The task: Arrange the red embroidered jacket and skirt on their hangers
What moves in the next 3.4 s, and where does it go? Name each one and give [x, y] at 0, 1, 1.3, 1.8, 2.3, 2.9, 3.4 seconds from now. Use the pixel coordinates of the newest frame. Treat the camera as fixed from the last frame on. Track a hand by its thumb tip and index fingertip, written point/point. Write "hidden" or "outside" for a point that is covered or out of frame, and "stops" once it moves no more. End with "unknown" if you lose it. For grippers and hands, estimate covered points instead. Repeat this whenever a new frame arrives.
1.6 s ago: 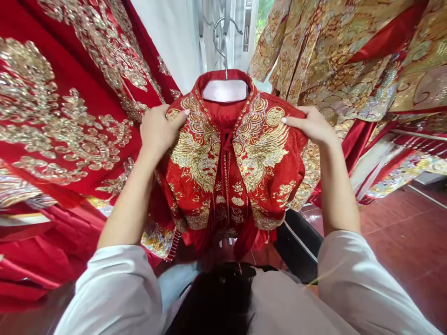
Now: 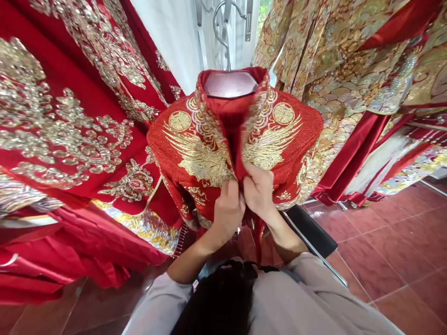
red jacket with gold embroidery: [234, 154] [229, 156] [231, 149] [229, 146] [230, 148] [229, 142] [229, 148]
left hand: [235, 188]/[238, 187] [207, 71]/[205, 78] [177, 98]/[164, 104] [214, 200]/[205, 193] [230, 217]/[226, 206] [212, 222]/[212, 224] [227, 222]/[227, 221]
right hand: [248, 177]/[249, 184] [249, 70]/[260, 89] [284, 110]/[289, 115] [250, 189]/[256, 179] [239, 205]/[234, 202] [261, 214]/[260, 213] unknown

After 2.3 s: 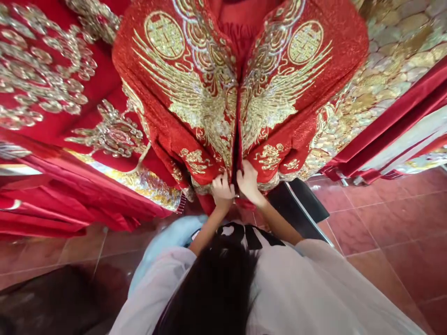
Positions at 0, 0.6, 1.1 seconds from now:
left hand: [231, 183]/[227, 173] [212, 187]/[212, 189] [228, 188]/[227, 187]
right hand: [241, 172]/[236, 169] [262, 183]/[261, 182] unknown

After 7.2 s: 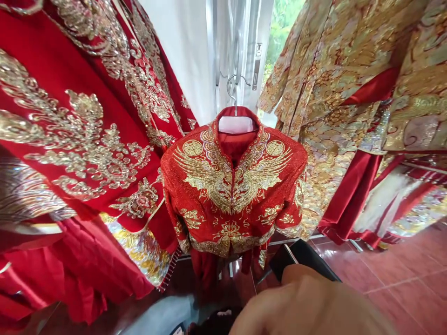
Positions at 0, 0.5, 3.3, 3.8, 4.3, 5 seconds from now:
red jacket with gold embroidery: [233, 186] [233, 191] [413, 238] [332, 323] [290, 311] [290, 311]
red pleated skirt: [223, 265] [223, 265] [220, 198] [232, 188] [230, 193] [233, 202]

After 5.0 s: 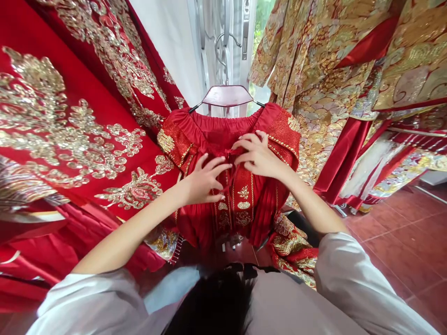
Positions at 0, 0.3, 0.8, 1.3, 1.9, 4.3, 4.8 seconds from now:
red pleated skirt: [230, 177] [231, 177] [231, 174] [228, 173] [229, 174] [231, 199] [231, 191]
left hand: [223, 197]/[220, 195] [225, 165]/[227, 154] [222, 159]/[220, 160] [222, 157]/[221, 161] [221, 158]/[223, 162] [180, 160]/[176, 164] [166, 139]/[163, 141]
right hand: [244, 162]/[235, 167] [235, 173]/[229, 171] [228, 159]/[230, 168] [224, 172]/[223, 173] [225, 164]/[224, 172] [300, 115]/[297, 132] unknown

